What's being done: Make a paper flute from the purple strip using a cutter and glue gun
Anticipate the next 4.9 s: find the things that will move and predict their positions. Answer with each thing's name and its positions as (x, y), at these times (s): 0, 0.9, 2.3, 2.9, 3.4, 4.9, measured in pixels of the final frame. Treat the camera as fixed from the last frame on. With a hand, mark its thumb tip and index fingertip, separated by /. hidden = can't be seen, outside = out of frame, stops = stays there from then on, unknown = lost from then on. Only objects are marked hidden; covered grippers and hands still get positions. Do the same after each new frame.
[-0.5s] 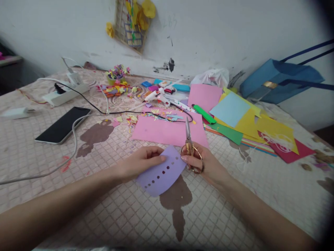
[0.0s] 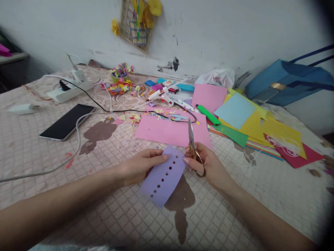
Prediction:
purple paper strip with holes: (164, 176) (165, 167) (164, 168) (164, 167) (163, 166) (163, 161)
gold-handled scissors: (193, 147) (183, 155) (183, 154) (182, 153) (186, 151) (184, 151)
left hand: (170, 157)/(173, 160) (163, 147)/(166, 147) (161, 149)/(165, 148) (162, 148)/(165, 148) (161, 148)/(165, 147) (162, 146)/(166, 139)
right hand: (183, 159)/(188, 155) (187, 162)/(188, 156) (188, 160)/(191, 158) (189, 160)/(192, 157) (189, 157)/(192, 156) (189, 157)/(192, 156)

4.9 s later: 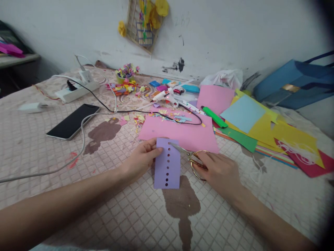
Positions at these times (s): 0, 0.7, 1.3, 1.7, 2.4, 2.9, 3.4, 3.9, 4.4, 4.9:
purple paper strip with holes: (168, 164) (168, 163) (168, 164) (171, 168) (174, 169) (162, 166) (158, 167) (161, 166) (158, 167) (158, 167)
gold-handled scissors: (188, 154) (187, 153) (190, 153) (195, 151) (195, 150) (191, 157) (191, 158) (195, 157) (190, 158) (190, 160)
left hand: (167, 148)/(171, 141) (166, 148)/(170, 139) (166, 149)/(170, 140) (170, 152)/(174, 145) (173, 156)/(175, 152) (165, 148)/(169, 141) (165, 148)/(168, 146) stops
right hand: (194, 160)/(197, 159) (194, 161)/(196, 158) (194, 160)/(197, 158) (189, 163)/(193, 162) (190, 161)/(193, 160) (196, 164)/(197, 158) (197, 165)/(198, 159) (201, 163)/(200, 159) (197, 165)/(198, 159) (199, 166)/(198, 161)

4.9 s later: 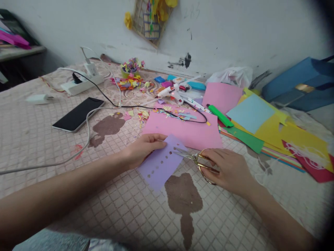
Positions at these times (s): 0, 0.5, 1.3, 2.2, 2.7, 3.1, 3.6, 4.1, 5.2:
purple paper strip with holes: (161, 163) (161, 164) (161, 165) (166, 163) (166, 159) (167, 155) (167, 155) (167, 155) (163, 128)
gold-handled scissors: (194, 158) (194, 157) (191, 160) (193, 159) (192, 159) (191, 159) (191, 159) (191, 160) (215, 141)
left hand: (168, 145)/(171, 143) (167, 146)/(171, 144) (169, 146)/(170, 144) (168, 145)/(167, 145) (167, 143)/(168, 142) (170, 145)/(172, 143) (168, 145)/(172, 142) (169, 146)/(173, 142) (158, 135)/(158, 133)
right hand: (202, 165)/(202, 159) (200, 164)/(203, 158) (199, 166)/(200, 160) (201, 166)/(200, 161) (200, 166)/(200, 161) (199, 166)/(199, 160) (199, 166)/(198, 160) (200, 167)/(199, 162) (215, 145)/(219, 147)

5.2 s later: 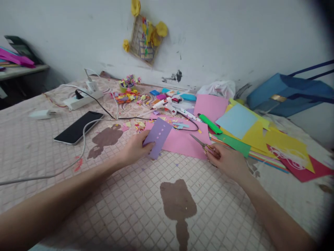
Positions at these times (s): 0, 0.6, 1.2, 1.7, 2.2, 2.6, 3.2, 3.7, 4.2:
purple paper strip with holes: (158, 137) (156, 139) (155, 139) (154, 136) (163, 168) (163, 171) (164, 164) (164, 168) (161, 170)
left hand: (154, 144)/(154, 142) (156, 140)/(158, 136) (153, 135)/(156, 134) (152, 134)/(154, 133) (163, 163)/(169, 155) (166, 181)/(164, 167) (160, 163)/(157, 167) (163, 173)/(160, 168) (155, 169)/(161, 159)
right hand: (206, 152)/(210, 153) (212, 151)/(215, 147) (182, 167)/(174, 164) (168, 139)/(164, 136) (185, 167)/(177, 164) (180, 171)/(174, 168) (180, 163)/(175, 161) (178, 172)/(174, 162) (174, 172)/(170, 154)

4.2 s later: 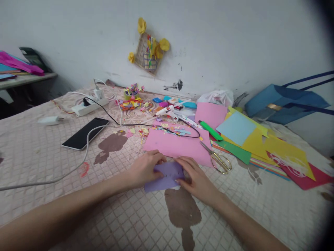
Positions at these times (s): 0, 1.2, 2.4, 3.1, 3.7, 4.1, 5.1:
purple paper strip with holes: (165, 176) (160, 176) (154, 168) (158, 167) (154, 170) (154, 170) (161, 159)
white hot glue gun: (168, 112) (168, 112) (215, 121) (247, 104) (295, 78) (282, 99) (218, 143)
left hand: (159, 175)/(165, 165) (155, 167)/(160, 163) (147, 163)/(149, 164) (160, 166)/(161, 162) (184, 148)/(184, 150) (147, 123)/(154, 120) (158, 170)/(157, 169)
right hand: (178, 178)/(174, 160) (181, 166)/(179, 152) (206, 130)/(209, 129) unknown

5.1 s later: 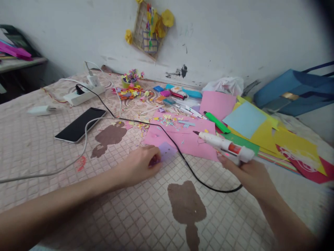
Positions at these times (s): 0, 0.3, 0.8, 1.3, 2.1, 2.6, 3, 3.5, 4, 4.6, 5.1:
purple paper strip with holes: (164, 153) (163, 155) (162, 168) (157, 173) (159, 182) stops
white hot glue gun: (232, 136) (214, 146) (209, 147) (206, 147) (215, 143) (218, 142) (221, 142) (219, 143) (217, 144) (221, 139) (223, 139)
left hand: (160, 165)/(160, 164) (158, 164)/(158, 164) (162, 184)/(158, 176) (154, 171)/(155, 159) (188, 148)/(188, 142) (188, 143)/(187, 144) (208, 153)/(207, 153) (205, 145)/(206, 148) (203, 146)/(203, 150) (167, 110)/(166, 111) (161, 106)/(159, 102)

